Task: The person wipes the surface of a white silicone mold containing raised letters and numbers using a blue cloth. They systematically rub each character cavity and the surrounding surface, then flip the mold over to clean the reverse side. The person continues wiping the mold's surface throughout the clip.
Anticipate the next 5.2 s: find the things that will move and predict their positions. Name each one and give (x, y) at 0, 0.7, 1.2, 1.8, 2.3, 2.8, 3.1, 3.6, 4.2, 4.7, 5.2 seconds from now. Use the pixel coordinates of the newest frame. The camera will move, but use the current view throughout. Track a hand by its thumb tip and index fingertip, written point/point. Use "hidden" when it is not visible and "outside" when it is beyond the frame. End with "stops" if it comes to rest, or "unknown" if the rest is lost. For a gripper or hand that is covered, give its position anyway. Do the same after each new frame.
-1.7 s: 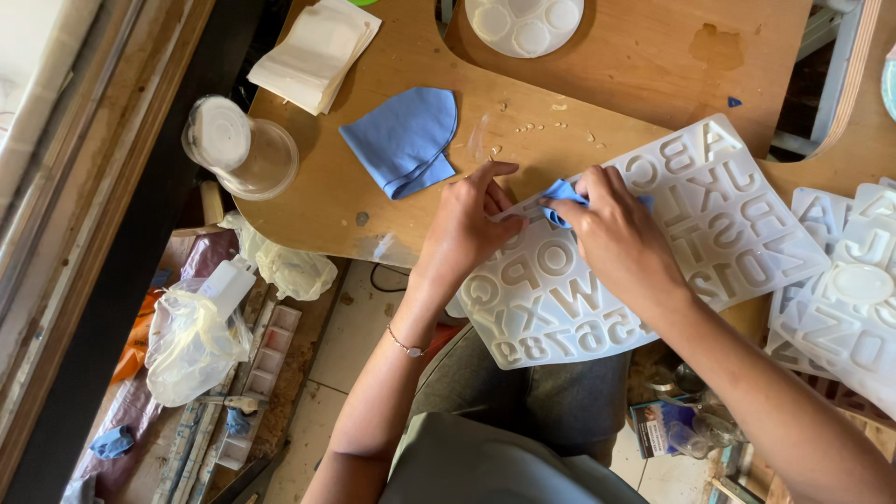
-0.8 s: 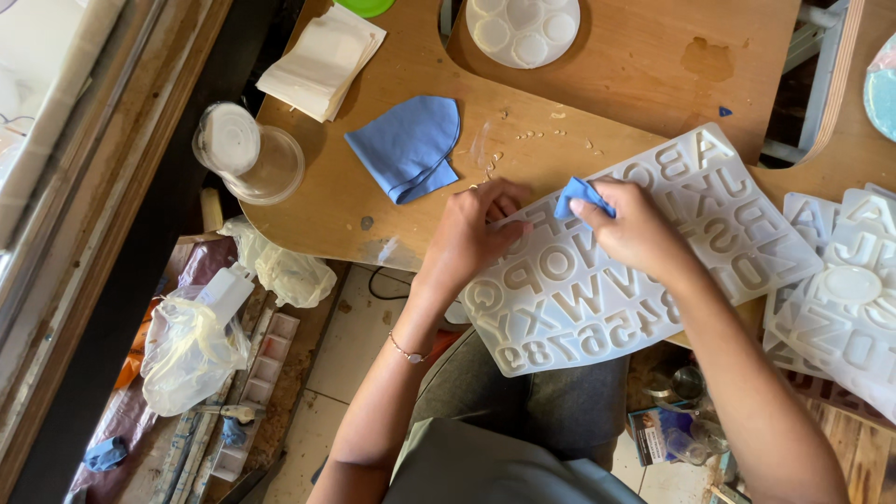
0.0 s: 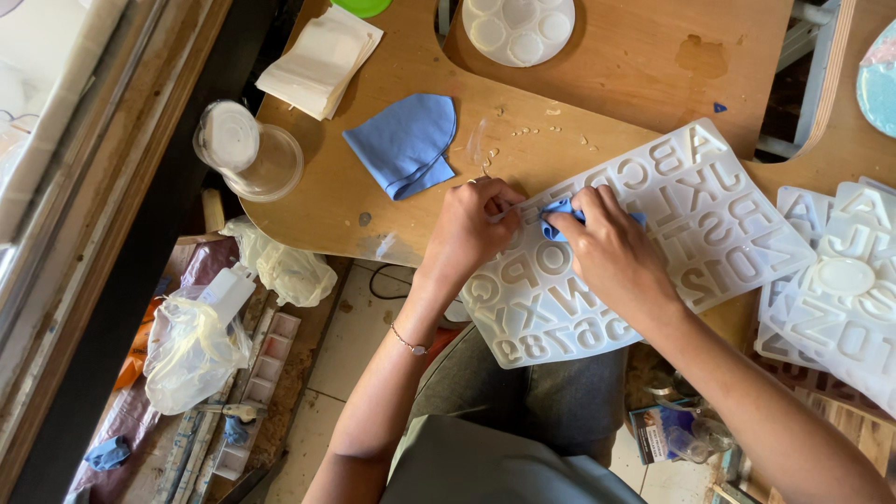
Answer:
small crumpled blue cloth: (564, 220) (624, 195) (613, 191) (592, 188) (615, 192) (575, 202) (585, 193) (595, 194) (596, 203) (584, 225) (607, 221)
left hand: (514, 218)/(521, 204) (555, 204)/(554, 196) (564, 206)/(555, 195) (555, 205)/(550, 198) (557, 205)/(555, 160) (545, 212)/(539, 149) (544, 212)/(538, 148) (540, 212)/(537, 149) (542, 209)/(538, 146) (544, 208)/(536, 143) (550, 216)/(538, 142)
right hand: (578, 228)/(559, 221) (614, 191)/(613, 207) (599, 187)/(594, 191) (600, 191)/(579, 189) (597, 189)/(590, 183) (605, 194)/(562, 192) (595, 200)/(574, 195) (612, 202)/(596, 201) (612, 218)/(596, 211) (596, 225)/(573, 218) (598, 218)/(595, 205)

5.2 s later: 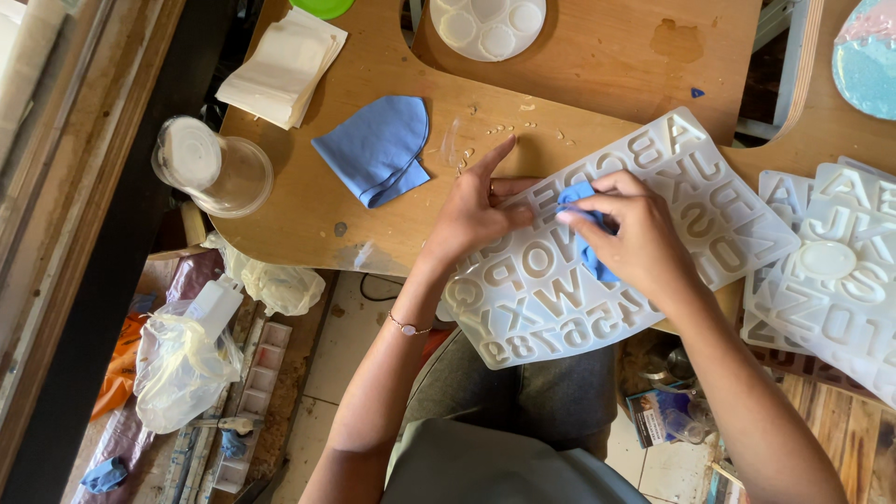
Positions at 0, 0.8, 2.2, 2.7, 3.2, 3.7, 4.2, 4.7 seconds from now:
white silicone alphabet mold: (601, 239) (604, 241) (599, 243) (600, 245) (606, 235) (608, 228) stops
small crumpled blue cloth: (585, 221) (562, 223) (574, 222) (606, 222) (605, 230) (610, 221) (616, 204) (589, 189)
left hand: (529, 218)/(513, 142) (533, 219)/(511, 138) (532, 219)/(512, 139) (541, 202)/(534, 159) (555, 193)/(536, 144) (561, 188)/(565, 183) (563, 176)/(567, 186) (552, 181)/(559, 191)
right hand: (576, 218)/(573, 205) (558, 224)/(581, 206) (560, 197)/(597, 183) (600, 192)/(602, 180) (588, 212)/(595, 193) (604, 197)/(605, 181) (596, 190)/(618, 160) (592, 185)/(578, 161)

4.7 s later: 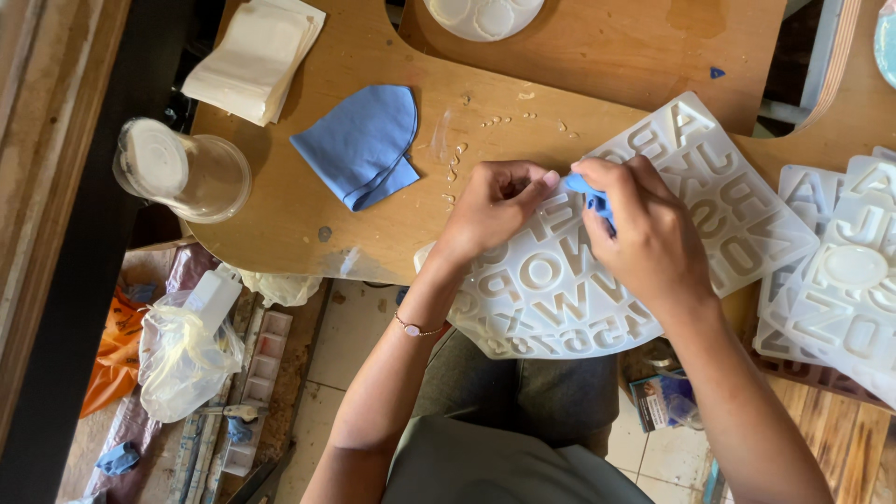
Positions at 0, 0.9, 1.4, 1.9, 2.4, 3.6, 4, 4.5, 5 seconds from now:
small crumpled blue cloth: (591, 196) (581, 201) (626, 183) (605, 196) (626, 211) (620, 208) (597, 208) (617, 212) (594, 200)
right hand: (595, 190)/(579, 166) (584, 205)/(577, 143) (609, 183)/(613, 116) (603, 203)/(602, 129) (614, 209)/(636, 141) (610, 194)/(635, 139) (605, 187)/(605, 151) (615, 192)/(654, 138) (593, 191)/(613, 111)

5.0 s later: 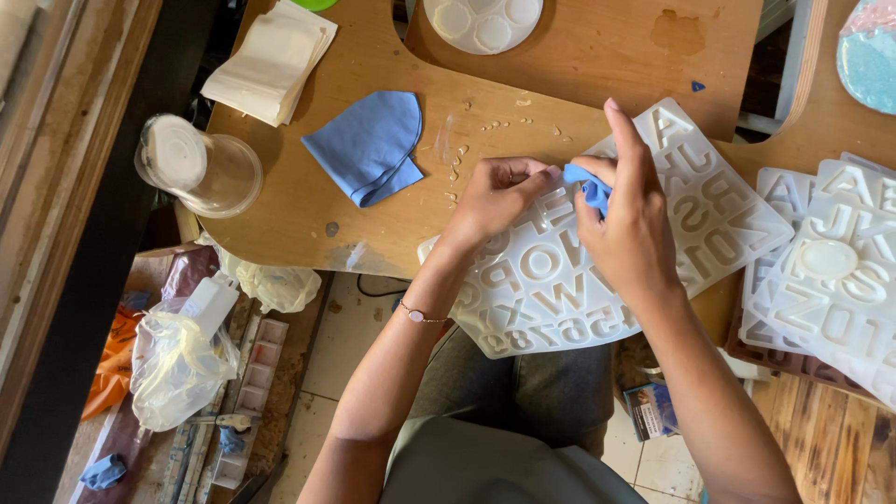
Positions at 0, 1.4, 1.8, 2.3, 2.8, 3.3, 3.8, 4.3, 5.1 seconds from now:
white silicone alphabet mold: (595, 231) (605, 232) (600, 226) (599, 228) (598, 228) (610, 232) (604, 228) (601, 229) (613, 243)
small crumpled blue cloth: (591, 189) (617, 225) (596, 231) (592, 239) (576, 248) (619, 230) (586, 240) (577, 244) (597, 222)
left hand: (554, 177)/(560, 184) (548, 240)/(555, 177) (546, 235)/(556, 171) (546, 236)/(554, 172) (544, 237)/(551, 173) (553, 216)/(550, 165) (545, 203)/(528, 159) (539, 204)/(519, 154) (543, 207)/(537, 163)
right hand: (589, 182)/(607, 105) (612, 213)/(666, 155) (604, 211)/(626, 171) (596, 222)/(621, 170) (588, 225)/(593, 186) (598, 230)/(652, 157) (591, 231)/(623, 178) (573, 238)/(591, 170) (598, 207)/(603, 159)

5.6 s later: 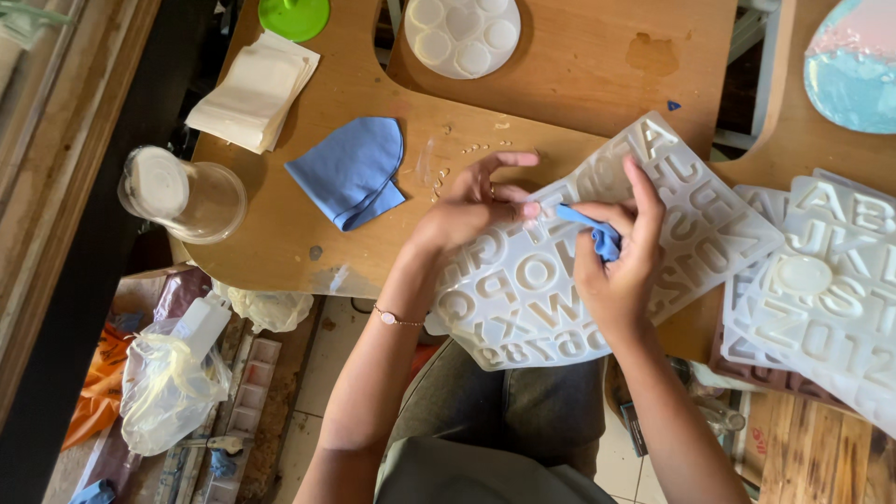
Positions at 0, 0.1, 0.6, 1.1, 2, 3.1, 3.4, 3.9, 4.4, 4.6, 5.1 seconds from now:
white silicone alphabet mold: (591, 249) (590, 246) (585, 233) (585, 228) (590, 235) (598, 240) (587, 254) stops
small crumpled blue cloth: (598, 232) (596, 236) (598, 257) (572, 239) (570, 234) (574, 221) (606, 197) (534, 204) (569, 203) (657, 225) (664, 290)
left hand: (537, 215)/(533, 165) (537, 216)/(534, 162) (537, 230)/(529, 153) (531, 221)/(507, 140) (529, 206)/(487, 137) (529, 220)/(508, 145) (482, 203)/(463, 156) (479, 287)/(485, 242) (474, 290)/(480, 250) (341, 295)/(358, 298) (413, 345)/(413, 356)
right hand: (593, 227)/(630, 162) (595, 227)/(633, 171) (603, 243)/(655, 204) (581, 225)/(601, 175) (578, 231)/(593, 165) (583, 211)/(585, 158) (603, 208)/(619, 132) (556, 235)/(533, 186) (575, 206)/(565, 145) (631, 225)/(649, 191) (686, 272)/(684, 268)

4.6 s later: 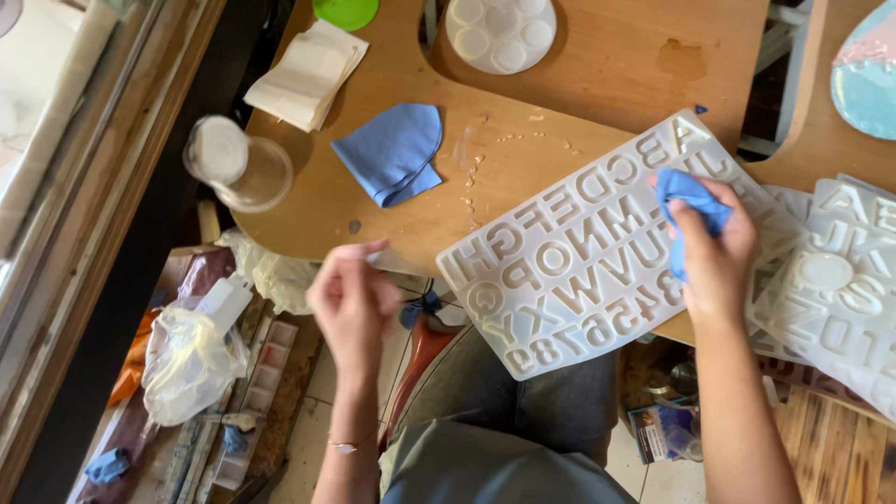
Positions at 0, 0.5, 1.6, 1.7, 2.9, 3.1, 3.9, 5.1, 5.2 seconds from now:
small crumpled blue cloth: (689, 210) (690, 277) (596, 336) (583, 346) (687, 194) (681, 166) (644, 159) (644, 168) (664, 168)
left hand: (388, 260)/(401, 265) (448, 315)/(443, 329) (605, 326)/(602, 325) (611, 343)/(612, 342) (586, 181)/(571, 161) (578, 166)/(575, 155) (609, 150)/(622, 145) (601, 148)/(616, 139) (603, 150)/(617, 139)
right hand: (663, 209)/(682, 178) (713, 258)/(711, 256) (624, 334)/(628, 330) (643, 336)/(643, 328) (671, 198)/(671, 211) (661, 171)/(662, 186) (643, 161)/(632, 157) (631, 181)/(627, 189) (654, 169)/(648, 189)

